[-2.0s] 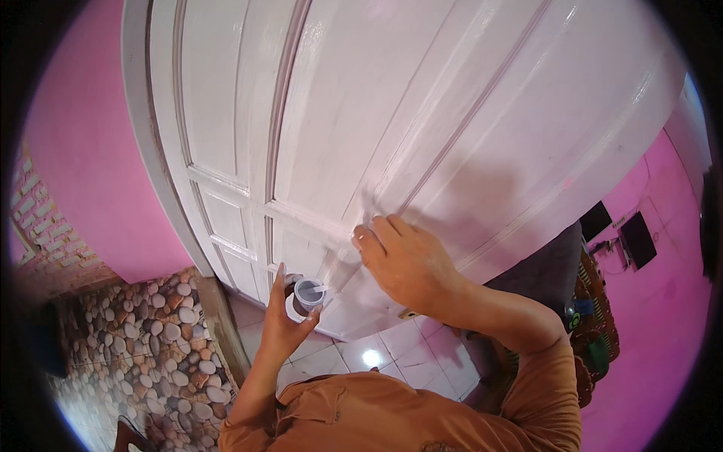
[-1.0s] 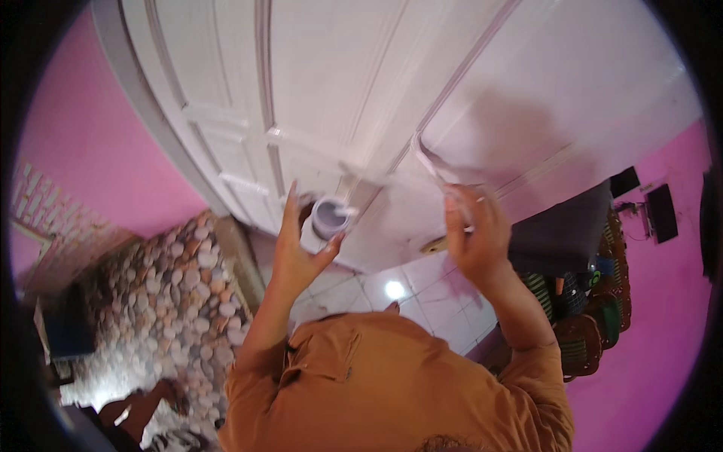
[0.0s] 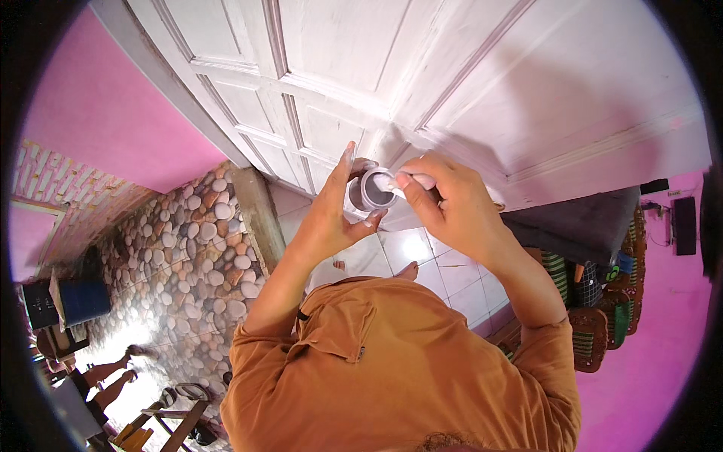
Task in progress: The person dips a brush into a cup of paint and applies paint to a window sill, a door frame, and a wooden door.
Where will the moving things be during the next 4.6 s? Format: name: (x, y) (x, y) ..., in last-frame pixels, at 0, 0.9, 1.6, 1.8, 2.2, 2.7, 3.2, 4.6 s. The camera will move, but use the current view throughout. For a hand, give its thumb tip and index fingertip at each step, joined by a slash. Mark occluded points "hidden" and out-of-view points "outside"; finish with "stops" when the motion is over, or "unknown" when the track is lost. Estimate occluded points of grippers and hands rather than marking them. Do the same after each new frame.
small plastic paint cup: (372, 190) (391, 162) (452, 107) (446, 104) (418, 119) (353, 151) (352, 164) (337, 188)
paint-covered brush: (407, 182) (451, 155) (551, 107) (567, 81) hidden (468, 163) hidden (473, 171)
left hand: (376, 216)/(349, 140) (400, 189)/(357, 106) (457, 134)/(406, 28) (454, 131)/(398, 29) (427, 144)/(369, 48) (361, 170)/(302, 98) (362, 182)/(305, 115) (348, 205)/(288, 149)
right hand: (400, 189)/(405, 181) (481, 144)/(471, 145) (598, 123)/(583, 118) (609, 102)/(597, 95) unknown

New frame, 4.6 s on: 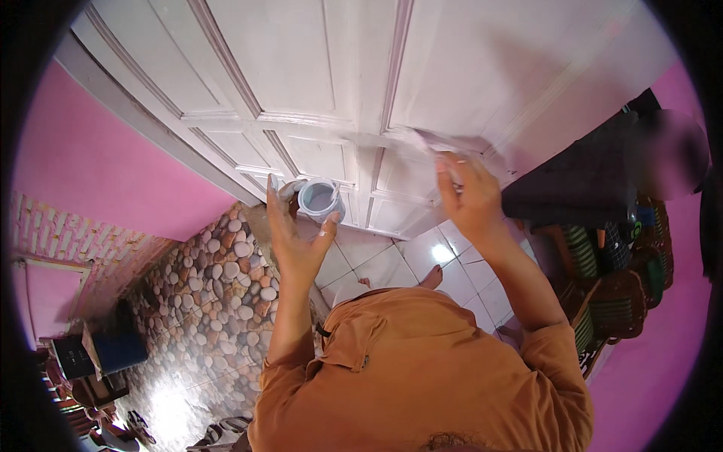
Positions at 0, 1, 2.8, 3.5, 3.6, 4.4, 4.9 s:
small plastic paint cup: (321, 201) (322, 204) (350, 226) (358, 223) (360, 219) (346, 185) (328, 172)
paint-covered brush: (438, 156) (431, 178) (362, 231) (379, 220) (380, 213) (402, 173) (391, 142)
left hand: (334, 214)/(271, 176) (335, 217)/(281, 182) (358, 250)/(320, 195) (365, 247)/(329, 191) (367, 244)/(328, 187) (363, 201)/(311, 152) (344, 184)/(290, 141)
right hand: (440, 170)/(443, 160) (434, 196)/(434, 181) (365, 237)/(365, 228) (375, 223)/(377, 217) (382, 216)/(382, 211) (434, 164)/(425, 164) (425, 141)/(414, 140)

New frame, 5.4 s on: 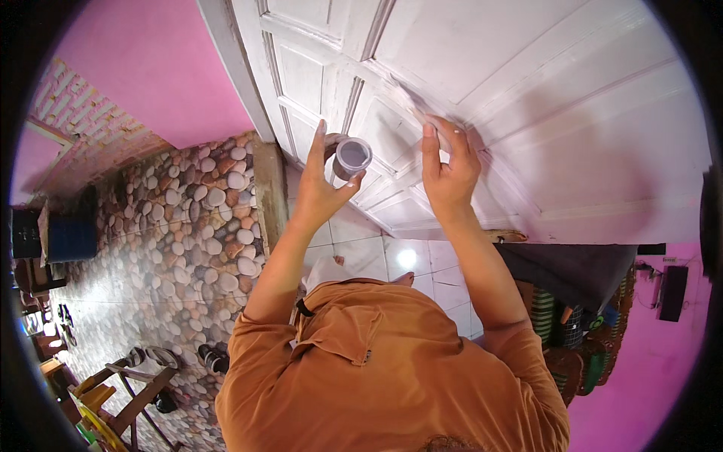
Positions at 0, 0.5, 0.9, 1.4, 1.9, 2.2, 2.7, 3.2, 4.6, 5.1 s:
small plastic paint cup: (351, 158) (338, 167) (341, 173) (353, 174) (365, 176) (377, 178) (375, 180) (364, 182) (339, 184) (321, 187)
paint-covered brush: (420, 114) (392, 111) (418, 147) (486, 211) (519, 234) (492, 216) (507, 230) (499, 223) (418, 151) (380, 157)
left hand: (361, 175)/(321, 119) (344, 186)/(304, 133) (346, 191)/(309, 136) (356, 193)/(326, 135) (367, 195)/(342, 134) (375, 196)/(354, 134) (371, 197)/(350, 137) (363, 201)/(336, 141) (346, 203)/(312, 147) (330, 205)/(290, 157)
right hand: (430, 133)/(436, 121) (396, 136)/(397, 120) (419, 175)/(420, 157) (475, 229)/(485, 218) (507, 260)/(518, 251) (487, 239)/(496, 230) (503, 261)/(512, 254) (494, 250)/(503, 240) (420, 182)/(415, 165) (383, 174)/(382, 155)

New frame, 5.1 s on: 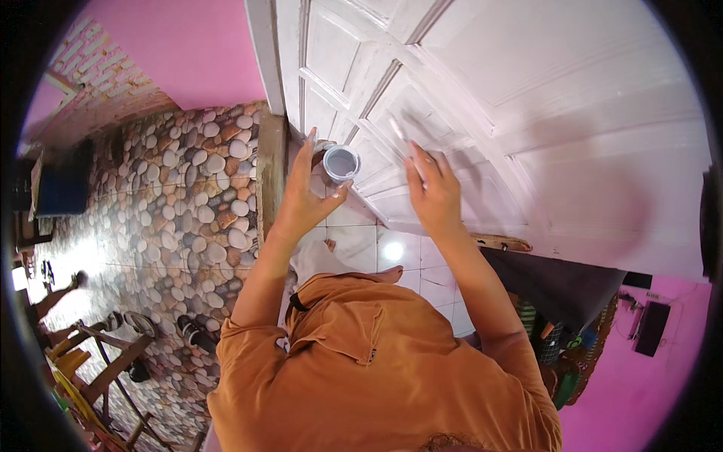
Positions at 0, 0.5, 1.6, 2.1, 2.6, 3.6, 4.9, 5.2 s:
small plastic paint cup: (340, 165) (315, 165) (316, 159) (319, 157) (312, 160) (317, 157) (304, 157) (307, 157)
paint-covered brush: (407, 145) (389, 74) (388, 84) (371, 54) (363, 60) outside outside outside
left hand: (345, 185)/(312, 129) (321, 183)/(287, 133) (319, 179)/(285, 125) (324, 177)/(290, 124) (320, 181)/(287, 130) (325, 177)/(293, 125) (316, 177)/(286, 126) (321, 176)/(291, 123)
right hand: (407, 162)/(410, 143) (385, 96)/(388, 77) (386, 102)/(389, 82) (372, 83)/(370, 60) (358, 87)/(359, 69) (350, 11)/outside outside outside

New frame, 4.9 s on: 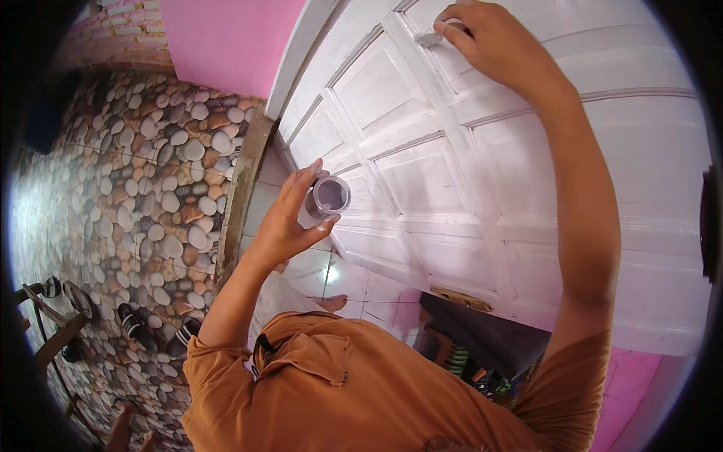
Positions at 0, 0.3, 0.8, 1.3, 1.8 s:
small plastic paint cup: (328, 198) (331, 199) (335, 203) (348, 205) (366, 209)
paint-covered brush: (441, 33) (463, 66) (455, 81) (480, 124) (469, 145)
left hand: (332, 219)/(320, 160) (337, 220)/(327, 160) (339, 224)/(328, 165) (348, 227)/(343, 165) (363, 230)/(362, 169)
right hand: (443, 35)/(448, 36) (461, 57)/(475, 65) (460, 65)/(477, 72) (486, 121)/(490, 129) (464, 171)/(467, 150)

